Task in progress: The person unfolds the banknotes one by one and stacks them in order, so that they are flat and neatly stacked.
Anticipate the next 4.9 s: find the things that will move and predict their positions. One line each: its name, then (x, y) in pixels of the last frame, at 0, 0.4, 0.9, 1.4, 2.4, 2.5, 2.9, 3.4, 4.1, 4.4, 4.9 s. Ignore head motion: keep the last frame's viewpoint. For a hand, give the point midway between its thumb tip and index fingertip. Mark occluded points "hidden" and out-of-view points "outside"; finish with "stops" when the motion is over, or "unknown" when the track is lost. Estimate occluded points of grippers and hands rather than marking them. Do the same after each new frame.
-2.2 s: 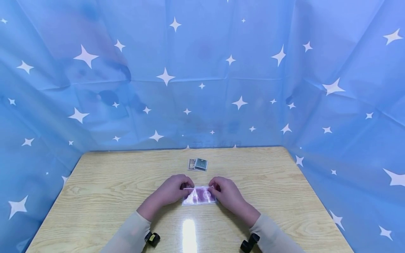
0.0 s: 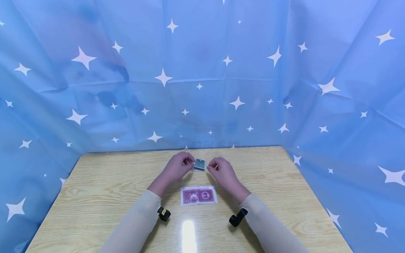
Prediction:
left hand: (199, 164) (202, 160) (202, 162) (202, 162) (200, 156) (200, 157) (200, 165) (201, 164) (201, 165) stops
right hand: (213, 168) (210, 163) (208, 164) (209, 166) (211, 163) (211, 163) (211, 160) (205, 163) stops

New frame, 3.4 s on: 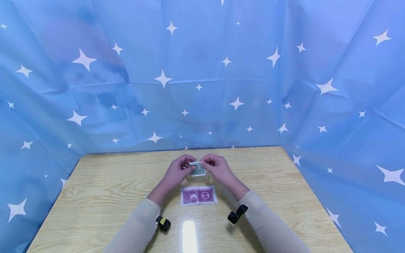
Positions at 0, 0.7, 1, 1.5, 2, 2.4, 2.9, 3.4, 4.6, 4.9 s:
green banknote: (198, 169) (197, 171) (197, 172) (198, 172) (195, 172) (197, 173) (197, 178) (199, 187) (198, 195) (198, 196)
left hand: (201, 164) (201, 165) (202, 166) (199, 167) (194, 168) (193, 169) (193, 173) (194, 183) (192, 191) (192, 192)
right hand: (205, 163) (203, 165) (204, 166) (206, 165) (211, 166) (212, 167) (213, 171) (214, 181) (212, 190) (212, 191)

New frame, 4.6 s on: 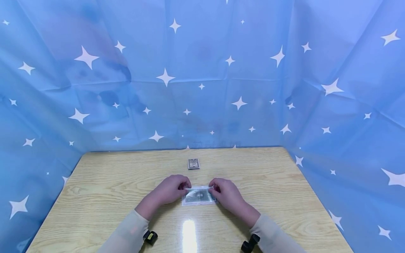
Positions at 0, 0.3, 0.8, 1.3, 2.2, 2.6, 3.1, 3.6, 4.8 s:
left hand: (193, 191) (193, 191) (193, 191) (192, 174) (196, 163) stops
right hand: (214, 190) (214, 191) (213, 190) (211, 176) (201, 164) (200, 164) (201, 163) (203, 161) (207, 164)

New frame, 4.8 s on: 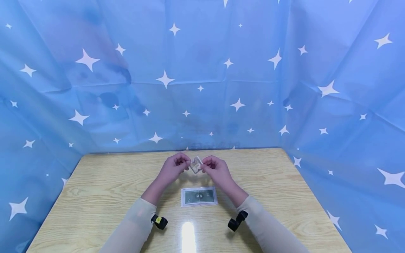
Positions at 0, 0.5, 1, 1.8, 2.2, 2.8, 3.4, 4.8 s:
beige banknote: (196, 165) (199, 170) (198, 173) (197, 173) (199, 174) (198, 179) (200, 183) (199, 196)
left hand: (195, 163) (201, 172) (202, 168) (202, 168) (202, 171) (198, 176) (195, 180) (194, 193)
right hand: (206, 165) (207, 164) (204, 167) (206, 168) (209, 168) (214, 175) (217, 178) (214, 191)

